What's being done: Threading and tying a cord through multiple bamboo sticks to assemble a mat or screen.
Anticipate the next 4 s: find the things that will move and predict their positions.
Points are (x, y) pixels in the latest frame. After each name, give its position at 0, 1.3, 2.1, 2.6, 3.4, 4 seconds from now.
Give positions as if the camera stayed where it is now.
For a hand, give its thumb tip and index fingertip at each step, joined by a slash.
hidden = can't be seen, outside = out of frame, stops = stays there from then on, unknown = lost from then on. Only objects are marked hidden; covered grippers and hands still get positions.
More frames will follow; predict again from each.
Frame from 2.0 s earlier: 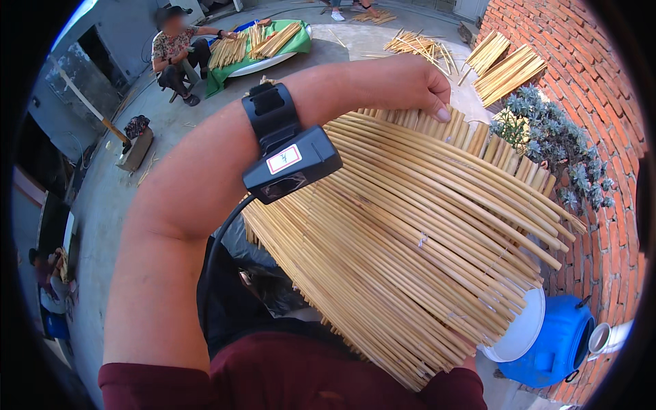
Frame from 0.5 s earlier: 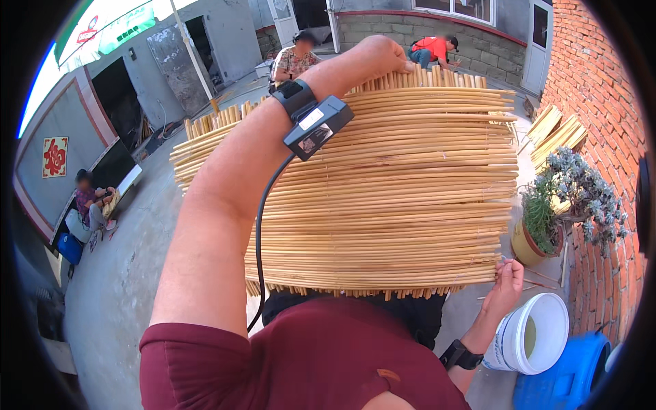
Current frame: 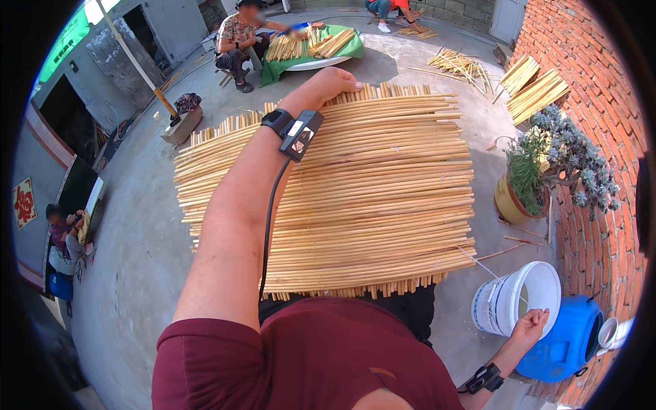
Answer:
bamboo stick mat: (338, 195) (352, 198) (355, 202) (358, 202) (384, 180) (380, 225)
thin white cord: (494, 275) (513, 218) (454, 244) (469, 224) hidden hidden
left hand: (362, 83)/(359, 91) (290, 75)/(295, 80) (318, 86)/(322, 90) (317, 90)/(322, 94) (354, 56)/(357, 61) (478, 130)/(458, 121)
right hand: (547, 310)/(548, 306) (579, 187)/(575, 184) (460, 250)/(466, 248) (481, 224)/(484, 226) (464, 247)/(466, 246) (583, 160)/(583, 161)

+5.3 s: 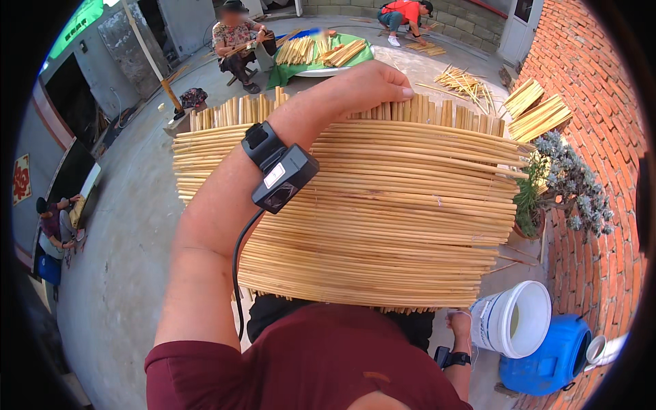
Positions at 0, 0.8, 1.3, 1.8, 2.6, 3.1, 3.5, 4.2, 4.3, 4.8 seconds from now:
bamboo stick mat: (359, 210) (357, 198) (362, 194) (369, 200) (458, 158) (403, 200) (403, 160) (318, 175) (312, 186) (320, 205)
thin white cord: (461, 312) (534, 306) (496, 248) (485, 310) (486, 272) (482, 230) (492, 200) (344, 247) (343, 245) (364, 237)
left hand: (425, 90)/(419, 98) (403, 54)/(409, 94) (392, 122)/(409, 93) (381, 123)/(397, 93) (432, 99)/(457, 79) (423, 151)/(435, 145) (420, 167)/(422, 153) (302, 184)/(299, 192) (285, 192)/(285, 199) (286, 217)/(290, 212)
right hand: (455, 315)/(454, 311) (534, 290)/(535, 287) (501, 239)/(504, 236) (469, 307)/(470, 303) (490, 230)/(483, 230) (468, 208)/(463, 212) (487, 174)/(476, 178) (318, 218)/(320, 215) (315, 211)/(317, 212) (332, 220)/(333, 220)

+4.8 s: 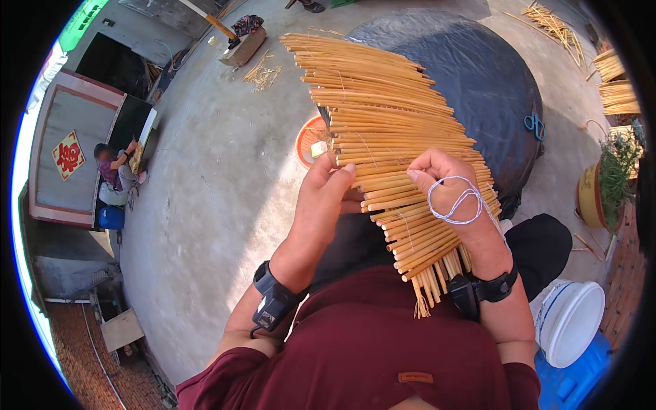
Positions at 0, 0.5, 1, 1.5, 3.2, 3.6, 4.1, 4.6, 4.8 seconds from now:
bamboo stick mat: (400, 149) (393, 139) (390, 135) (389, 135) (389, 103) (494, 95) (528, 96) stops
thin white cord: (456, 201) (455, 182) (460, 181) (456, 182) (472, 111) (575, 119) (604, 128) (606, 136) (606, 136)
left hand: (351, 164)/(357, 154) (349, 169)/(360, 161) (347, 173)/(362, 177) (336, 172)/(355, 174) (388, 147)/(410, 144) (502, 98)/(513, 53) (541, 71)/(561, 36) (545, 76)/(562, 48) (544, 78)/(562, 50)
right hand: (416, 171)/(416, 171) (412, 174)/(396, 163) (419, 175)/(398, 166) (413, 176)/(396, 163) (430, 109)/(427, 108) (544, 88)/(540, 84) (571, 102)/(562, 92) (572, 114)/(563, 103) (571, 114)/(563, 106)

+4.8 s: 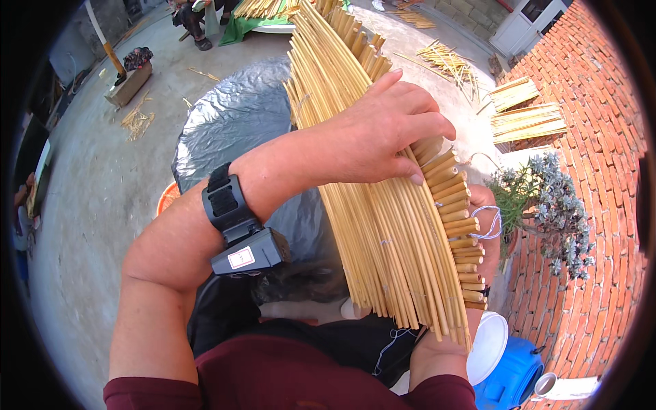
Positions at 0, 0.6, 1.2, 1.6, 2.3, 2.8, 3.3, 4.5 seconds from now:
bamboo stick mat: (387, 195) (384, 185) (398, 187) (392, 187) (386, 182) (398, 180) (386, 190) (336, 202)
thin white cord: (488, 222) (484, 224) (491, 223) (487, 221) (500, 231) hidden hidden (444, 231)
left hand: (409, 170)/(445, 137) (433, 170)/(459, 163) (457, 173)/(469, 167) (451, 165)/(467, 164) (444, 168)/(455, 156) (464, 150)/(484, 111) (327, 255)/(331, 255) (261, 245)/(260, 237)
right hand: (441, 203)/(432, 192) (444, 186)/(436, 176) (448, 187)/(441, 177) (448, 185)/(443, 178) (497, 183)/(489, 184) (480, 203)/(472, 201) (467, 244)/(463, 239) (441, 223)/(440, 225)

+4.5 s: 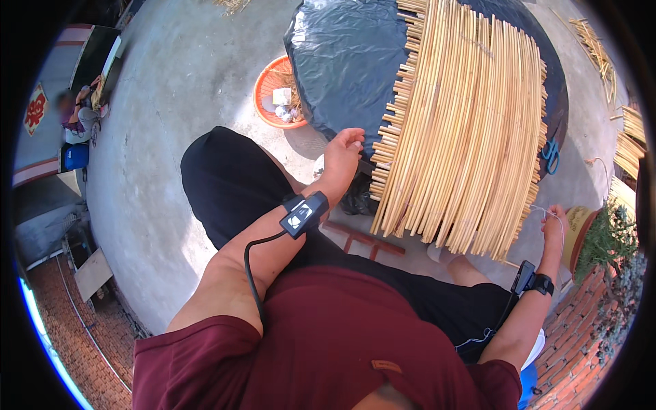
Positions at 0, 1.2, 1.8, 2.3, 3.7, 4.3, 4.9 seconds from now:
bamboo stick mat: (463, 123) (463, 133) (567, 32) hidden hidden hidden hidden
thin white cord: (548, 213) (529, 202) (630, 242) (636, 225) (596, 123) (602, 130) (618, 146)
left hand: (360, 142)/(362, 133) (367, 115)/(366, 116) outside unknown
right hand: (550, 204)/(547, 205) (526, 195)/(527, 193) (634, 237)/(637, 228) unknown

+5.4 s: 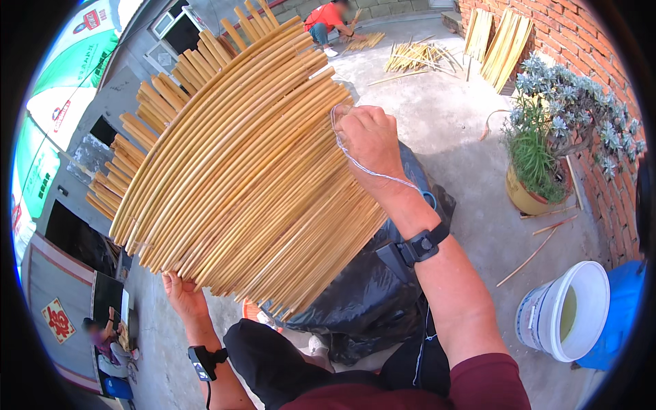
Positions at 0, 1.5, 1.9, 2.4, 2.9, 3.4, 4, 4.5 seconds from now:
bamboo stick mat: (251, 174) (268, 170) (261, 185) (253, 196) (242, 194) (221, 176) (285, 292) (315, 305)
thin white cord: (357, 164) (394, 132) (401, 125) (394, 126) (386, 139) (404, 148) (378, 327) (409, 336)
left hand: (168, 272)/(169, 259) (172, 247)/(176, 239) (176, 246)/(176, 242) (182, 241)/(178, 240) (172, 278)/(168, 256) (142, 274)/(133, 253) (280, 322)/(293, 305) outside/(367, 396)
right hand: (346, 131)/(340, 126) (352, 114)/(355, 103) (367, 106)/(373, 94) (360, 104)/(366, 94) (350, 117)/(345, 100) (365, 104)/(365, 76) (323, 314)/(314, 314) (383, 308)/(377, 306)

